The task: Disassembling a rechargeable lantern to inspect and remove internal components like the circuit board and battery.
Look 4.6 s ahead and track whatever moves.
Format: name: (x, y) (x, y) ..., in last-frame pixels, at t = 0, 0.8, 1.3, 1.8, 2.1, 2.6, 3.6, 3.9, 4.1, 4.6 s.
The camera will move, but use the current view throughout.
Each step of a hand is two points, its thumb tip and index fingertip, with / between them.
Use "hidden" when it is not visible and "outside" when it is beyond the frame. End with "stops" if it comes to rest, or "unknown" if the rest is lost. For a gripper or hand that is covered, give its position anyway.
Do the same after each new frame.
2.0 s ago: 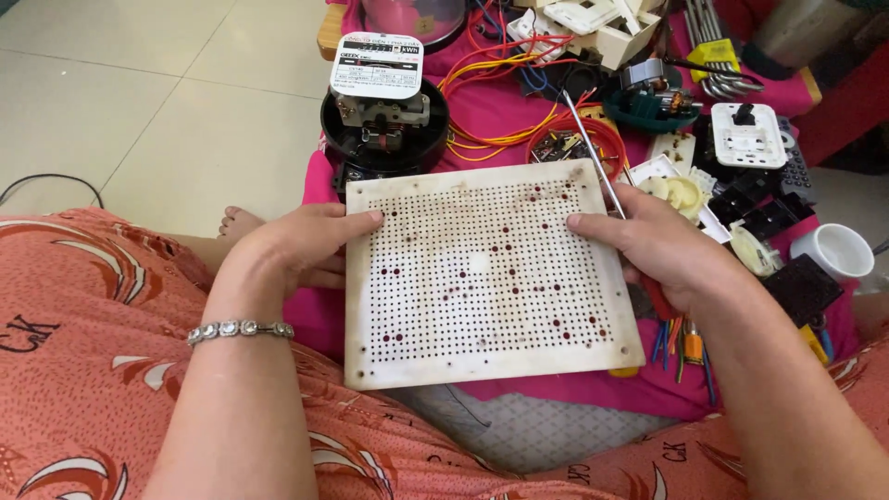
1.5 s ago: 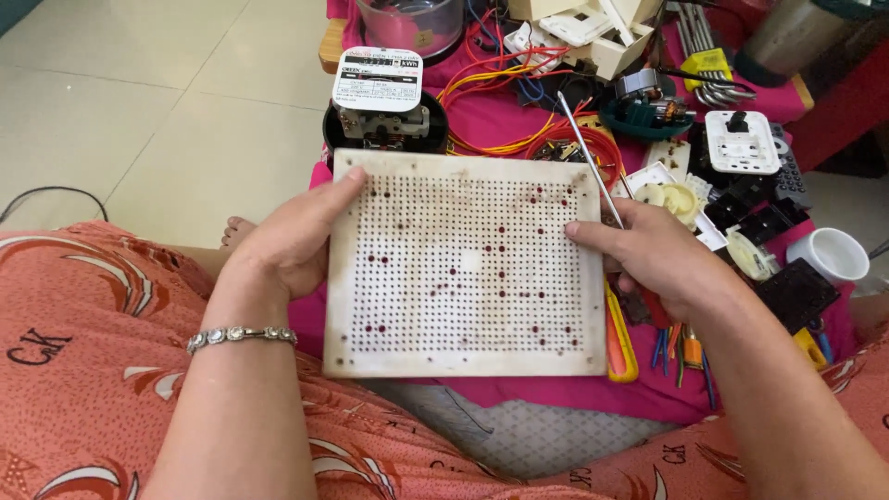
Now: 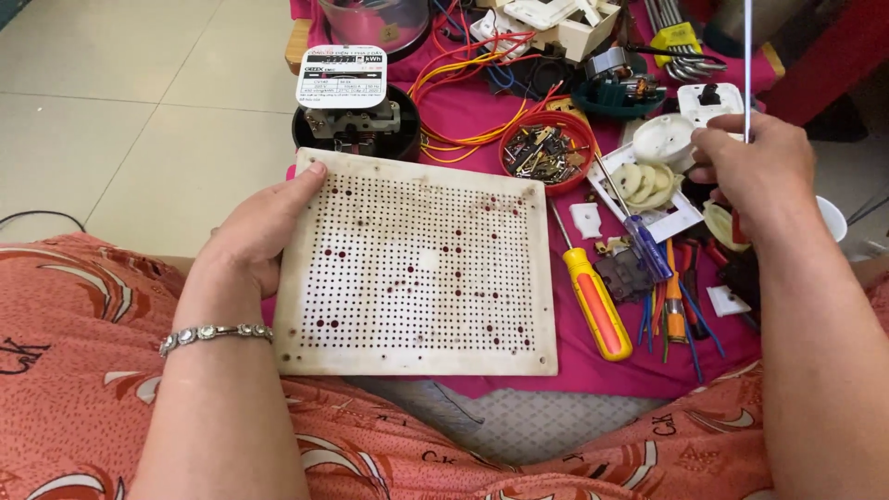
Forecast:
white perforated plastic board: (421, 267) (409, 259) (428, 260) (435, 281) (464, 289) (498, 296) (502, 302) (508, 304) stops
long red-handled screwdriver: (747, 132) (629, 234) (778, 175) (730, 165) (676, 185) (626, 208) (627, 208) (627, 210) (624, 214) (668, 201)
yellow-handled screwdriver: (581, 271) (624, 296) (726, 226) (696, 296) stops
left hand: (314, 171)/(332, 194) (292, 167)/(310, 194) (310, 165)/(331, 194) (324, 170)/(342, 210) (353, 178)/(365, 216) (380, 199)/(397, 227) (401, 218)/(355, 219) (543, 274)/(499, 211) (588, 307)/(560, 235) (592, 314)/(566, 242)
right hand: (702, 139)/(707, 133) (599, 275)/(605, 273) (725, 192)/(739, 210) (682, 184)/(703, 187) (639, 203)/(645, 211) (591, 225)/(601, 230) (590, 237)/(604, 218) (597, 240)/(609, 226) (592, 242)/(606, 220) (638, 220)/(632, 210)

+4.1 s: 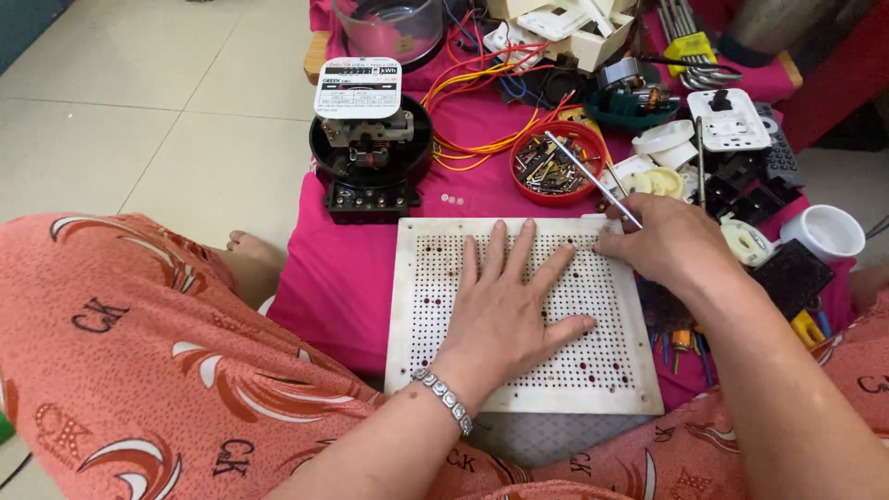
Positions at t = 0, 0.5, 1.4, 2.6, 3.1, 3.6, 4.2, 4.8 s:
long red-handled screwdriver: (635, 222) (679, 209) (688, 199) (602, 209) stops
left hand: (597, 314)/(570, 243) (601, 321)/(576, 249) (649, 357)/(629, 277) (647, 352)/(620, 263) (592, 290)/(543, 232) (601, 283)/(553, 217) (609, 289)/(558, 218) (610, 295)/(557, 219)
right hand: (602, 250)/(616, 228) (649, 228)/(642, 218) (649, 212)/(646, 207) (596, 220)/(585, 223) (595, 228)/(589, 224) stops

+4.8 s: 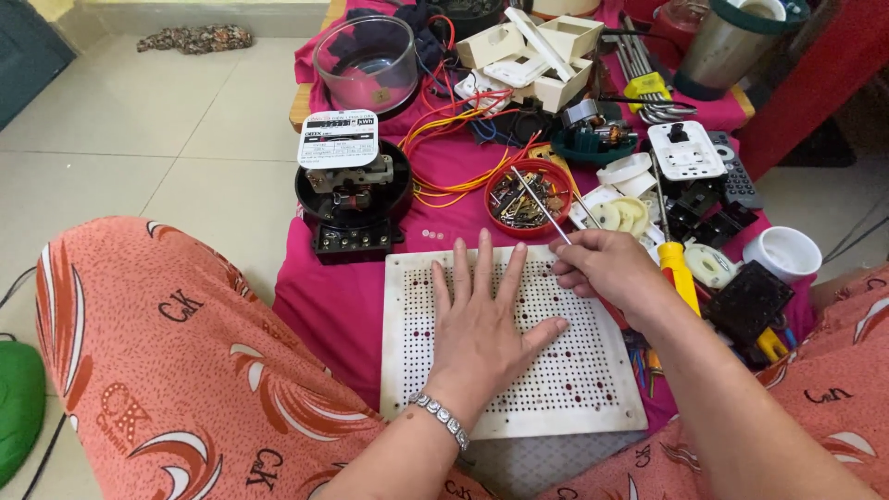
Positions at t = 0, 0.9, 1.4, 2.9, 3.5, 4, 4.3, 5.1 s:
long red-handled screwdriver: (567, 240) (566, 242) (564, 243) (595, 249) stops
left hand: (571, 315)/(522, 245) (566, 313)/(510, 240) (563, 315)/(507, 254) stops
right hand: (563, 251)/(556, 249) (561, 252)/(554, 248) (561, 253)/(554, 249) (586, 264)/(586, 235) (587, 257)/(579, 240) (583, 262)/(573, 243) (594, 258)/(577, 239) (586, 255)/(576, 241)

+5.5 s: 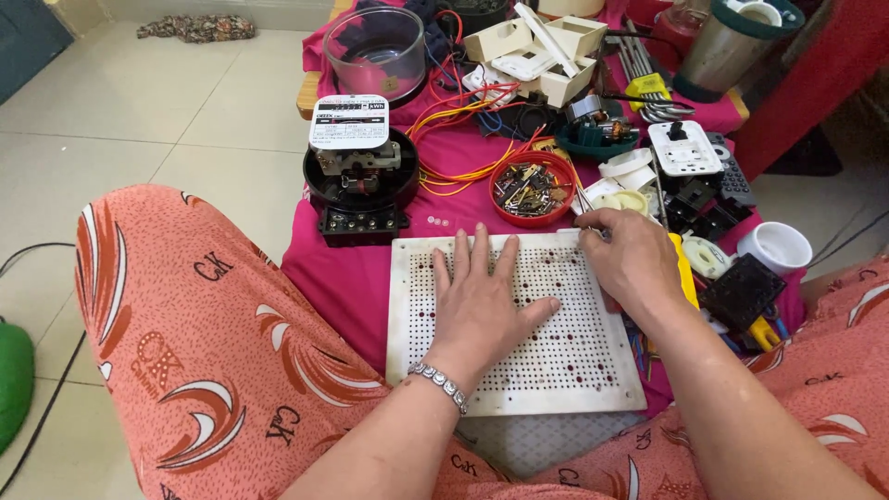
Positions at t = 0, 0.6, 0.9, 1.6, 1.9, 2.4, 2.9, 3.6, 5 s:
long red-handled screwdriver: (596, 225) (596, 228) (596, 229) (600, 229) (600, 230) (596, 232) (609, 209) stops
left hand: (561, 296)/(512, 239) (557, 298)/(512, 238) (557, 298)/(512, 240) (555, 297)/(511, 240) (555, 297)/(511, 238) (556, 296)/(534, 245) (582, 244)/(565, 184) (616, 63)/(599, 38) (600, 8)/(591, 17)
right hand: (591, 241)/(580, 234) (592, 247)/(578, 229) (588, 244)/(577, 230) (596, 242)/(580, 230) (589, 244)/(580, 235) (589, 243)/(579, 232) (593, 217)/(581, 207) (622, 82)/(607, 65) outside

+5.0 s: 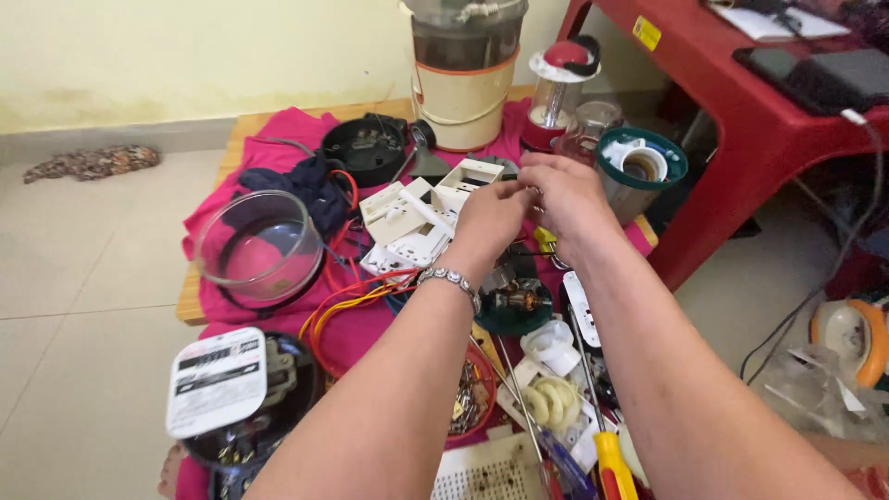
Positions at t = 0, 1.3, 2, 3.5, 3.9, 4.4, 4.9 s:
steel jar with dark green rim: (636, 174) (636, 174) (636, 174) (393, 137) (367, 149) (390, 161) (409, 155)
left hand: (532, 194)/(524, 189) (501, 220)/(506, 177) (594, 211)/(587, 166) (428, 161)/(394, 160) (407, 184)/(366, 181) (454, 186)/(423, 162) (639, 211)/(634, 163)
right hand: (523, 173)/(528, 157) (551, 196)/(563, 174) (607, 138)/(602, 131) (532, 143)/(542, 140) (523, 151)/(535, 146) (570, 183)/(578, 171) (646, 171)/(688, 167)

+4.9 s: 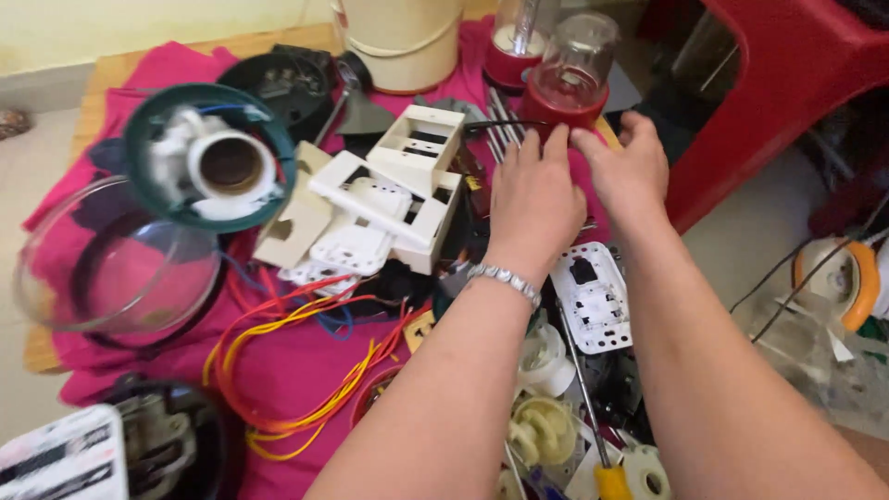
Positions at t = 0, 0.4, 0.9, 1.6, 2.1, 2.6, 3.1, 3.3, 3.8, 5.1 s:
clear jar with red base: (569, 76) (585, 93) (583, 101) (625, 143) (596, 171) (596, 169) (591, 188) stops
left hand: (574, 188)/(561, 128) (589, 128)/(567, 98) (594, 168)/(569, 118) (587, 267)/(573, 211) (566, 291)/(557, 251) (561, 279)/(555, 249) (567, 192)/(545, 165) (562, 183)/(544, 146) (543, 179)/(526, 114) (534, 167)/(513, 106)
right hand: (578, 133)/(626, 121) (568, 73)/(601, 75) (572, 91)/(637, 59) (594, 148)/(664, 118) (573, 182)/(635, 147) (588, 164)/(660, 116) (537, 126)/(555, 92) (537, 109)/(548, 71) (535, 103)/(556, 54) (535, 68)/(558, 3)

